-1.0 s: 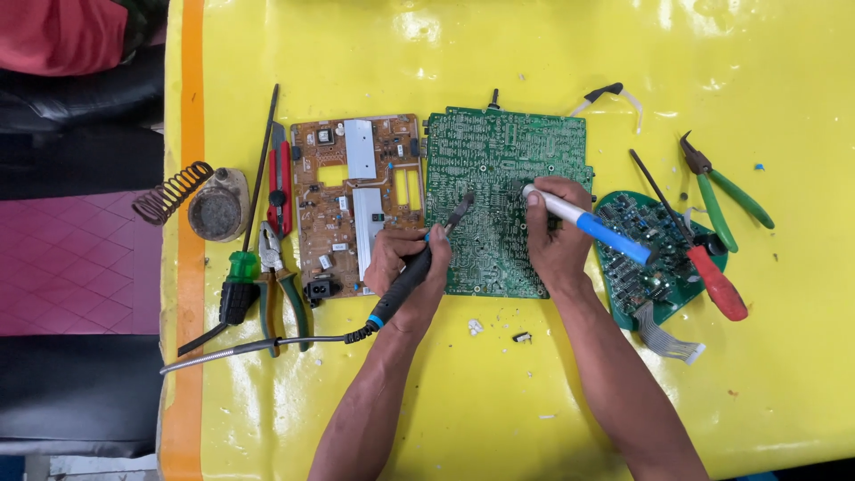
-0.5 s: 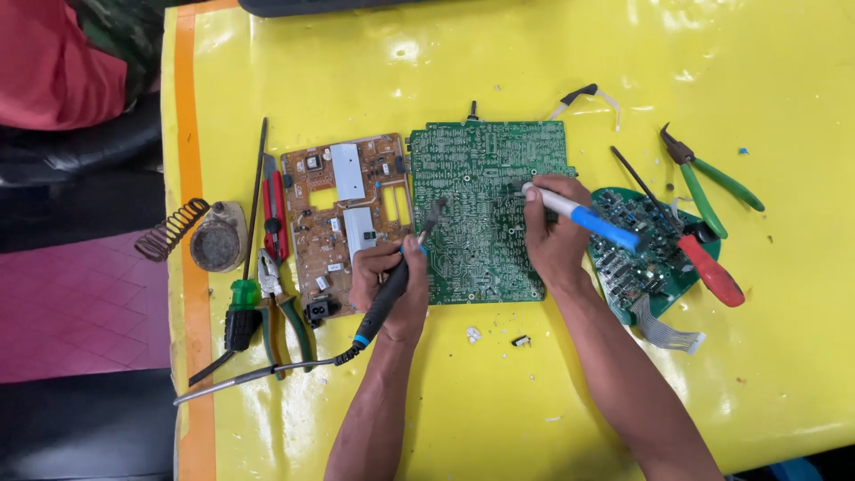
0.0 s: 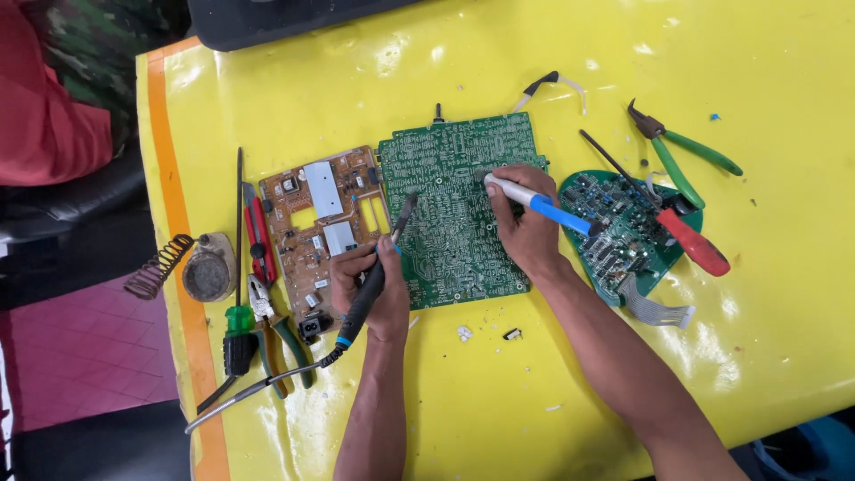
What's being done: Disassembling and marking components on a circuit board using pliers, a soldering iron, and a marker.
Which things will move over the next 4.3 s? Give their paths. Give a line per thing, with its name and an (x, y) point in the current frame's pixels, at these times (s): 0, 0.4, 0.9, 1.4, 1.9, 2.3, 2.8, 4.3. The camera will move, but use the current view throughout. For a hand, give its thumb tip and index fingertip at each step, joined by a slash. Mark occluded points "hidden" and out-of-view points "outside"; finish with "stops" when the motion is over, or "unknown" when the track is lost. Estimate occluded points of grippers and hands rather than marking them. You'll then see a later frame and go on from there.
black and blue soldering iron: (370, 285) (367, 280) (353, 283) stops
blue and white marker-like pen tool: (538, 203) (560, 196) (572, 184) (571, 186) (585, 178) (582, 179) (581, 184) (569, 169)
left hand: (383, 241)/(375, 264) (383, 235)/(369, 259) (360, 239)/(353, 264) (370, 238)/(358, 260) (376, 236)/(363, 260) (371, 238)/(362, 263) (371, 239)/(364, 265) (383, 240)/(378, 261)
right hand: (492, 184)/(494, 176) (520, 171)/(521, 163) (526, 165)/(523, 167) (527, 166)/(529, 162) (528, 171)/(527, 179) (522, 176)/(519, 183) (517, 176)/(517, 180) (507, 165)/(503, 163)

